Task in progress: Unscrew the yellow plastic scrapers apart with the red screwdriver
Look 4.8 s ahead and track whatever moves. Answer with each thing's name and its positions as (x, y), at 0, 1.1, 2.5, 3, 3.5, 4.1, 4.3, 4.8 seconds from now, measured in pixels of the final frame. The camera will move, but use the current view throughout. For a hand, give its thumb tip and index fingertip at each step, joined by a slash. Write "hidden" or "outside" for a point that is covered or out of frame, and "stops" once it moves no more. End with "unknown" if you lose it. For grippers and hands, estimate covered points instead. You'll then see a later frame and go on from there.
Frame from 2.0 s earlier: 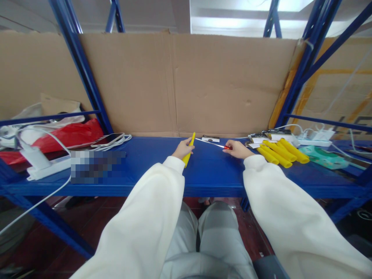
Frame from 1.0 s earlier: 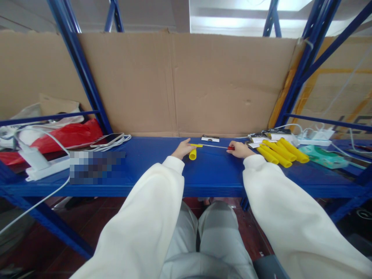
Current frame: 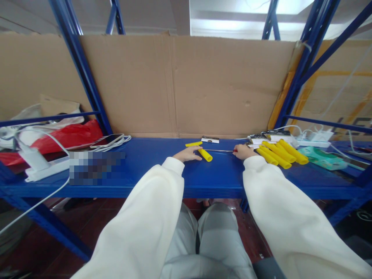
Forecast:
black and white card sleeve: (210, 140) (210, 140) (210, 140) (210, 140) (211, 138) (199, 137) (197, 134) (200, 133)
left hand: (202, 160)/(206, 149) (205, 157)/(204, 151) (199, 149)/(198, 147) (197, 150)/(200, 149) (197, 149)/(200, 148) (193, 138)/(194, 139) stops
right hand: (233, 152)/(233, 153) (232, 152)/(231, 150) (211, 140)/(212, 140) (209, 140)/(212, 141) (210, 138)/(212, 138) (202, 142)/(200, 139) (205, 137)/(203, 132) (208, 135)/(209, 137)

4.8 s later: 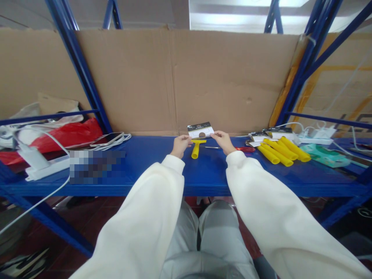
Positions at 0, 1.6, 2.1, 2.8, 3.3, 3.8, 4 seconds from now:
yellow plastic scraper: (196, 148) hidden hidden (164, 136) (177, 132) (181, 133) (184, 134)
black and white card sleeve: (201, 130) (205, 130) (198, 135) (199, 137) (195, 138) stops
right hand: (208, 132)/(210, 135) (209, 130)/(214, 136) (205, 134)/(210, 139) (204, 136)/(211, 141) (203, 138)/(209, 142) (201, 140)/(207, 143) (200, 140)/(207, 143)

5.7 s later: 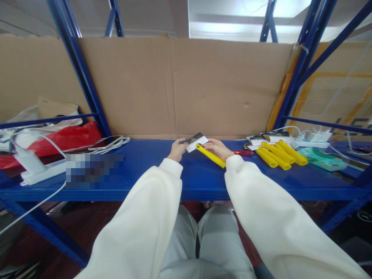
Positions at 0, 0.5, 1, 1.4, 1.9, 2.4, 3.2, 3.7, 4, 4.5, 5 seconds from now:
yellow plastic scraper: (208, 154) (207, 155) (208, 157) (213, 154) (276, 140) (282, 147) (284, 153) stops
black and white card sleeve: (196, 142) (194, 144) (194, 145) (202, 136) (267, 127) (274, 135) (273, 139) stops
left hand: (188, 144)/(187, 139) (185, 145)/(184, 139) (186, 145)/(187, 140) (188, 139)/(184, 136) (187, 144)/(185, 139) (188, 146)/(188, 141) (154, 142)/(141, 135) (144, 145)/(134, 139) (166, 138)/(160, 130) (183, 145)/(187, 146) (184, 145)/(187, 146)
right hand: (201, 146)/(201, 140) (197, 151)/(201, 138) (199, 156)/(192, 152) (203, 153)/(197, 143) (268, 140)/(260, 137) (272, 140)/(269, 140) (241, 140)/(237, 138) (240, 140)/(237, 140) (241, 141)/(237, 140) (240, 145)/(236, 144) (234, 152)/(233, 151)

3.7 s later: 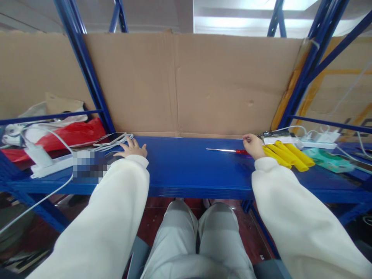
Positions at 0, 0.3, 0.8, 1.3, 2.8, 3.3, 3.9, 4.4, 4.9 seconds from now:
yellow plastic scraper: (288, 153) (288, 153) (288, 153) (288, 153) (288, 153) (288, 153) (288, 150) (242, 127) (213, 147)
red-handled screwdriver: (232, 151) (232, 151) (232, 151) (233, 151) (245, 151) stops
black and white card sleeve: (278, 139) (278, 139) (278, 139) (278, 139) (278, 139) (278, 139) (280, 139) (233, 114) (205, 134)
left hand: (147, 142)/(137, 136) (168, 135)/(163, 127) (185, 143)/(189, 144) (186, 143)/(189, 144) (186, 144)/(190, 145) (186, 145)/(191, 145) (187, 145)/(191, 145) (196, 142)/(193, 131) (201, 145)/(200, 134)
right hand: (243, 139)/(240, 139) (244, 140)/(240, 139) (243, 145)/(239, 143) (237, 151)/(236, 150) (245, 148)/(245, 148) (264, 147)/(267, 144) (279, 146)/(289, 142) (235, 125)/(238, 120) (206, 141)/(211, 135)

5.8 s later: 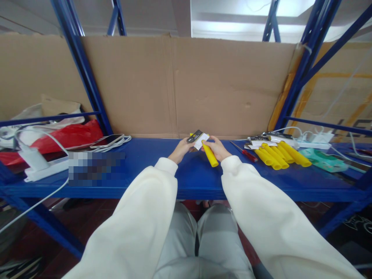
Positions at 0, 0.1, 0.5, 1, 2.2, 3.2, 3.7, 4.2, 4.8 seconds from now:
yellow plastic scraper: (207, 150) (207, 151) (206, 150) (193, 147) (180, 152) (188, 156) (188, 156) (187, 156) (185, 157)
black and white card sleeve: (198, 139) (199, 138) (200, 139) (193, 142) (219, 140) stops
left hand: (198, 143)/(198, 138) (197, 142)/(198, 140) (201, 139)/(203, 139) (187, 129)/(191, 135) (182, 144)/(173, 137) (195, 150)/(192, 143) (195, 146)/(197, 147) (193, 144)/(196, 146) (192, 146)/(195, 149)
right hand: (201, 142)/(207, 135) (200, 142)/(206, 135) (200, 143)/(206, 139) (200, 142)/(201, 144) (220, 143)/(224, 138) (212, 143)/(213, 142) (222, 145)/(219, 143) unknown

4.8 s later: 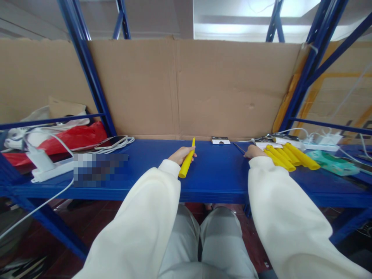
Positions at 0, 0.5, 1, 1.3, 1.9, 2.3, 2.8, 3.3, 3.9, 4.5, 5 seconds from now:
red-handled screwdriver: (245, 153) (247, 143) (225, 149) (222, 149) (222, 150) (221, 151) stops
left hand: (195, 147)/(198, 150) (194, 146)/(198, 149) (192, 146)/(196, 149) (192, 146)/(196, 149) (192, 146)/(196, 149) (193, 146)/(196, 150) (193, 147)/(195, 150) (193, 147)/(196, 150) (193, 147)/(196, 150) (193, 146)/(196, 150) (193, 155)/(192, 153)
right hand: (246, 156)/(245, 153) (246, 147)/(248, 145) (230, 151)/(229, 148) (228, 152)/(227, 150) (228, 152)/(227, 150) (227, 154)/(227, 152) (225, 154)/(225, 155) stops

